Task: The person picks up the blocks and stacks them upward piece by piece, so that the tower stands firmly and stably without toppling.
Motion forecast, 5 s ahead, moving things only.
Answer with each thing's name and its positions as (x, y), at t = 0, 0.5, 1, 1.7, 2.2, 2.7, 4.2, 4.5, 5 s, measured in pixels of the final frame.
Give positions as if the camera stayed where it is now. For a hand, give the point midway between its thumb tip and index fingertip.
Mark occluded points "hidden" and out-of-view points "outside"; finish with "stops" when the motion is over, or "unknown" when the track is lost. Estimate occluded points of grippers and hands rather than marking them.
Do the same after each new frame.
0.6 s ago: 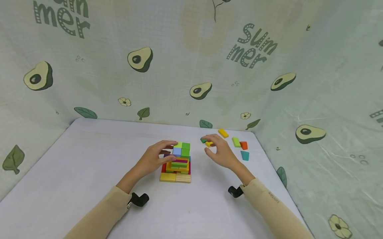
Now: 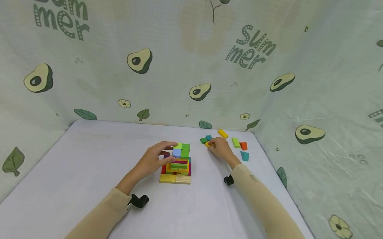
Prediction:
golden yellow square block: (208, 144) (207, 149) (187, 145) (179, 144) stops
pale yellow square block: (216, 143) (216, 143) (216, 143) (216, 143) (216, 143) (216, 143) (189, 145) (186, 146) (186, 145)
right hand: (209, 147) (209, 149) (190, 147) (182, 147) (182, 146) (211, 143) (191, 148) (187, 149) (187, 148)

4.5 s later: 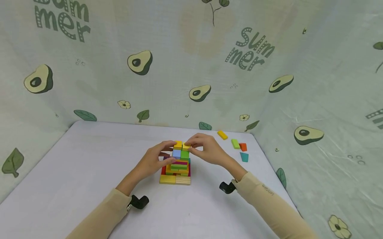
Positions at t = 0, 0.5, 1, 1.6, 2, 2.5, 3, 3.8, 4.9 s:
dark green square block: (204, 141) (204, 141) (204, 141) (204, 142) (205, 148) (204, 151) (184, 153) (178, 152) (177, 151)
right hand: (187, 149) (187, 148) (205, 144) (205, 146) (205, 151) (205, 153) (186, 157) (180, 157) (207, 140)

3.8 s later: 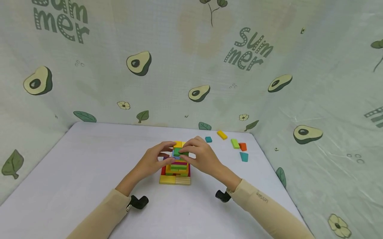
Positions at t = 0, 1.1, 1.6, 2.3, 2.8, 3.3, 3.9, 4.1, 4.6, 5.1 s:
teal square block: (208, 139) (208, 139) (208, 140) (209, 145) (206, 146) (196, 150) (186, 152) stops
right hand: (180, 157) (206, 141) (209, 142) (210, 147) (208, 147) (198, 152) (188, 158) (187, 157) (184, 153) (184, 153)

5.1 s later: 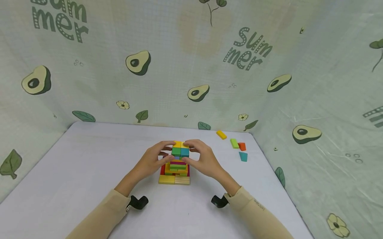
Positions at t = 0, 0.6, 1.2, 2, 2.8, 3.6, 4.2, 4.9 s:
lime green rectangular block: (235, 143) (235, 143) (235, 143) (234, 144) (229, 145) (219, 144) (185, 140) (181, 142)
right hand: (183, 153) (182, 154) (208, 148) (233, 145) (232, 148) (223, 146) (189, 144) (185, 146)

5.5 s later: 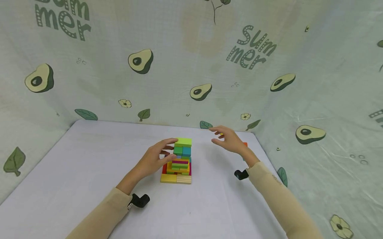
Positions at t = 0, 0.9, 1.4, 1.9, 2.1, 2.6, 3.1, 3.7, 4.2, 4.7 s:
yellow rectangular block: (221, 135) (221, 132) (220, 135) (218, 139) (216, 140) (212, 143) (194, 142) (184, 147) stops
right hand: (212, 136) (222, 139) (223, 140) (220, 142) (219, 143) (215, 146) (198, 147) (187, 153) stops

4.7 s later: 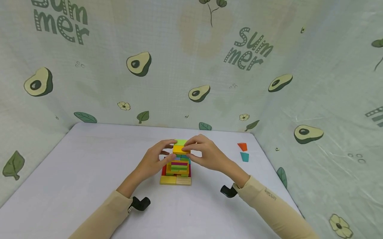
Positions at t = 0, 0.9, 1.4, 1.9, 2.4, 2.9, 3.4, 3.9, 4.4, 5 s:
teal triangular block: (244, 157) (244, 157) (246, 156) (232, 150) (202, 141) (185, 140) stops
right hand: (186, 155) (246, 154) (246, 157) (233, 151) (202, 142) (187, 141) (185, 141) (185, 140) (225, 137) (246, 147)

